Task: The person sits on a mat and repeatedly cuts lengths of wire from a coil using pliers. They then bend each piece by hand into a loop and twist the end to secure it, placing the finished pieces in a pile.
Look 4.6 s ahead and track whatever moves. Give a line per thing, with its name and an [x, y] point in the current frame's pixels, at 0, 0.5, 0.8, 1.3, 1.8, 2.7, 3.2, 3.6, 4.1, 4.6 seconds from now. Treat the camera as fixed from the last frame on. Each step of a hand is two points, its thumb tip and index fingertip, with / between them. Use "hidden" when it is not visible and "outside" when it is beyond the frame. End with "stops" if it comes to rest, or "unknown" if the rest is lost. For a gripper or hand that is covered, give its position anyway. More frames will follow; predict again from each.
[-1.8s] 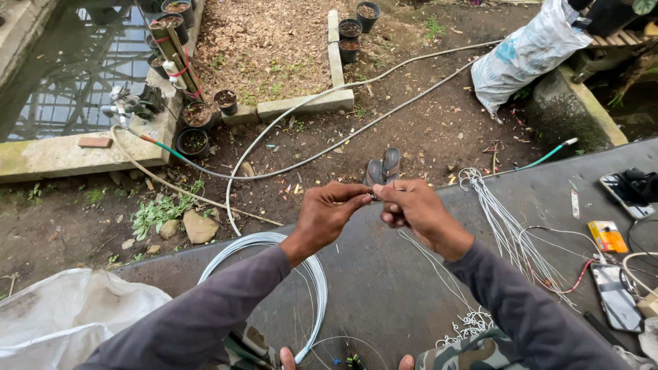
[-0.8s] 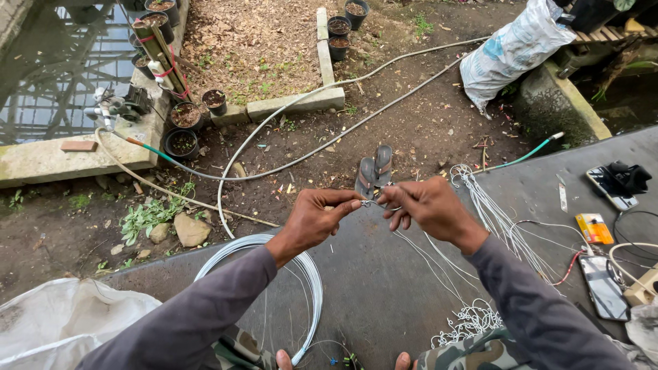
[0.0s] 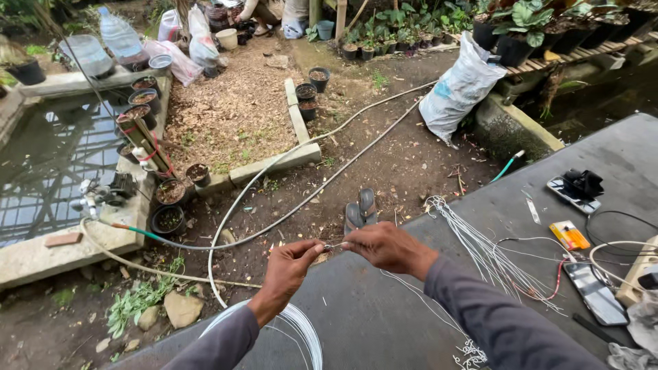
green and black pliers: outside outside outside outside outside outside outside outside [345, 326] [345, 328]
wire hanger with hook and long strands: [335, 247] [357, 258] [411, 285] [391, 274] [392, 253] [411, 276] [369, 270] [374, 298] [379, 298] [386, 307]
left hand: [319, 247]/[323, 243] [327, 254]/[328, 247] [329, 253]/[331, 247] [328, 251]/[329, 241] [344, 251]/[355, 248] [313, 310]/[327, 326] [329, 330]/[334, 337] [327, 334]/[329, 345] [328, 338]/[342, 352] [322, 337]/[337, 354]
right hand: [348, 249]/[349, 243] [349, 239]/[345, 244] [356, 266]/[341, 243] [352, 232]/[351, 249] [356, 208]/[355, 191] [368, 299]/[352, 283] [358, 367]/[359, 352] outside [344, 331]/[341, 302] [344, 341]/[335, 325]

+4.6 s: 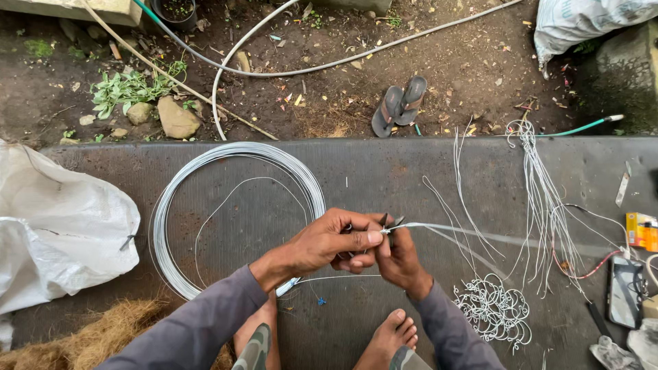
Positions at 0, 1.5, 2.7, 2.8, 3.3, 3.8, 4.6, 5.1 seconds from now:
green and black pliers: [390, 230] [393, 220] [400, 233] [403, 232] [399, 230] [395, 230] [379, 234] [353, 268]
wire hanger with hook and long strands: [452, 229] [472, 242] [474, 262] [475, 263] [472, 264] [470, 263] [414, 210] [403, 208]
left hand: [376, 233]/[381, 254] [387, 242]/[388, 265] [388, 258]/[384, 267] [391, 260]/[380, 271] [386, 258]/[382, 276] [385, 255]/[382, 272] [354, 217]/[357, 210] [357, 192]/[355, 181]
right hand: [373, 240]/[371, 222] [384, 207]/[385, 186] [387, 220]/[402, 207] [389, 218]/[402, 206] [387, 215]/[396, 199] [382, 215]/[396, 201] [369, 246]/[386, 262] [353, 276]/[363, 258]

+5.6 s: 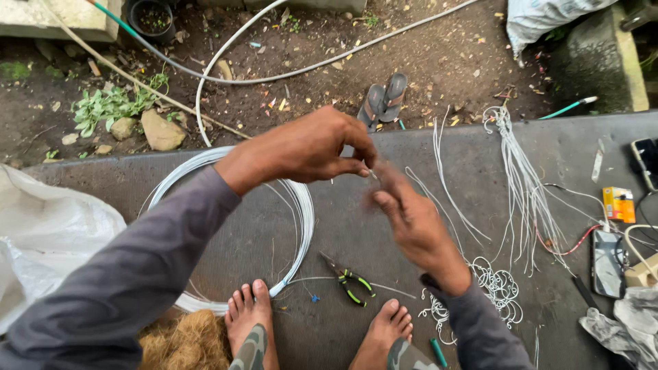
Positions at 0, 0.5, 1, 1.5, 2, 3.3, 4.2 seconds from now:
green and black pliers: [347, 279] [347, 279] [347, 279] [347, 279] [348, 270] [356, 247] [361, 242]
wire hanger with hook and long strands: [374, 176] [355, 181] [364, 165] [336, 154] [289, 142] [281, 115] [270, 114]
left hand: [370, 176]/[374, 163] [331, 124]/[334, 118] [322, 113]/[314, 112] [339, 208]/[349, 202] [340, 213]/[345, 211] [331, 209]/[337, 206] [333, 213]/[340, 210]
right hand: [377, 193]/[375, 166] [392, 257]/[375, 268] [371, 251]/[363, 253] [354, 267]/[347, 260] [344, 277]/[352, 261] [344, 252]/[343, 250] [342, 237]/[347, 259]

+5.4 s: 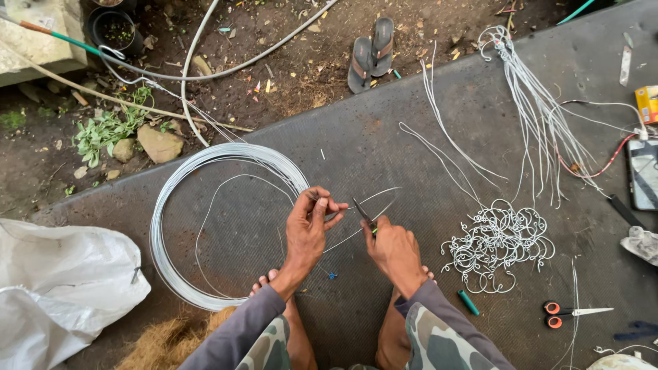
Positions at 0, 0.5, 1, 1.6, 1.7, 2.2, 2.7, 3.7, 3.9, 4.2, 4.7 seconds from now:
green and black pliers: [371, 224] [374, 243] [377, 263] stops
wire hanger with hook and long strands: [216, 125] [228, 77] [416, 146] [585, 69] [565, 87] [574, 110] hidden hidden hidden hidden hidden
long wire folded into a loop: [442, 156] [442, 156] [442, 156] [442, 156] [442, 156] [442, 156] [443, 164] [445, 188] [438, 211] [396, 172] [423, 149]
left hand: [324, 201]/[330, 196] [326, 197]/[334, 188] [391, 264]/[395, 247] [344, 256]/[353, 253] [349, 256]/[357, 253] [355, 262]/[362, 259] [352, 253]/[362, 247] [385, 264]/[398, 277] [366, 281]/[375, 276] [245, 247]/[252, 233] [226, 307]/[228, 289]
right hand: [363, 224]/[382, 230] [381, 262]/[376, 245] [407, 205]/[393, 200] [609, 112]/[612, 106] [582, 127]/[609, 106] [452, 162]/[461, 153] [434, 139]/[436, 126] [452, 189]/[438, 183] [449, 180]/[431, 184] [370, 203]/[377, 186] [406, 164]/[393, 186]

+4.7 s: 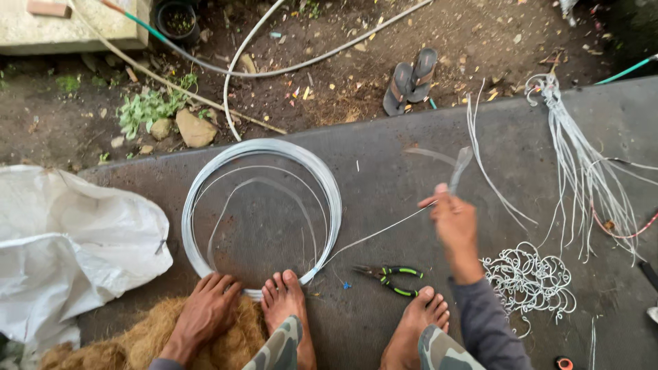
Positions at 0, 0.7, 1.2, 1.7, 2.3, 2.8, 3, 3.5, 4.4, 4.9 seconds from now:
long wire folded into a loop: [458, 175] hidden hidden [473, 198] [408, 218] stops
short piece of wire: hidden [396, 156] [416, 181] hidden hidden hidden [453, 172] [477, 210] [428, 220] [419, 208]
small curved wire hook: hidden hidden hidden hidden hidden [547, 259] [514, 235] [500, 222] [456, 196] [442, 188]
left hand: [233, 300]/[237, 283] [407, 153]/[428, 145] [415, 140]/[420, 150] [321, 67]/[324, 41] [398, 123]/[394, 103] [394, 148]/[420, 126] [409, 185]/[452, 164] [429, 218]/[470, 203] [427, 222]/[439, 209] [410, 223]/[425, 204]
right hand: [441, 187]/[423, 206] [430, 193]/[423, 205] [408, 204]/[422, 223] [462, 189]/[453, 183] [509, 266]/[515, 260] [536, 255]/[531, 254] [537, 222]/[521, 218] [543, 206]/[524, 192] [477, 182]/[473, 175] [457, 177]/[462, 170]

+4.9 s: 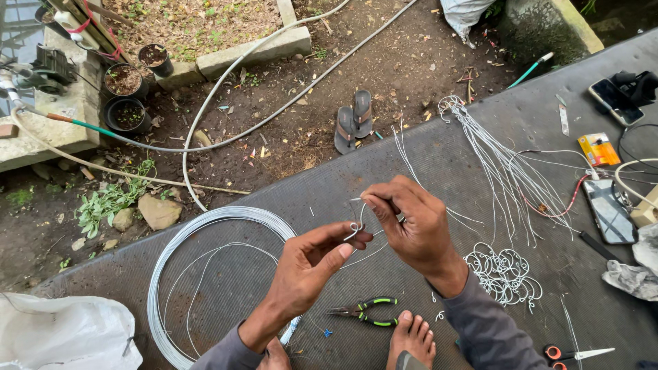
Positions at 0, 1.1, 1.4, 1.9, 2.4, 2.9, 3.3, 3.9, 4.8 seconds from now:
long wire folded into a loop: [368, 253] [368, 253] [368, 253] [373, 230] [374, 233] [367, 222] [393, 219] [457, 229] [457, 220]
short piece of wire: [352, 234] [353, 235] [330, 237] [294, 229] [295, 229] [300, 243] [314, 245] stops
small curved wire hook: [362, 212] [340, 181] [305, 174] [269, 165] [255, 184] [272, 175] [310, 185] [298, 172] [303, 179]
left hand: [346, 250]/[357, 229] [329, 224]/[343, 214] [298, 215]/[307, 198] [268, 211]/[277, 196] [268, 212]/[275, 203] [272, 221]/[279, 208] [291, 226]/[301, 207] [287, 215]/[291, 210] [292, 222]/[297, 213]
right hand: [368, 200]/[370, 193] [352, 252]/[355, 243] [387, 223]/[392, 217] [381, 219]/[385, 227] [377, 220]/[383, 219] [374, 217]/[382, 214] [415, 203]/[404, 203] [556, 195]/[533, 199] [596, 289]/[612, 286]

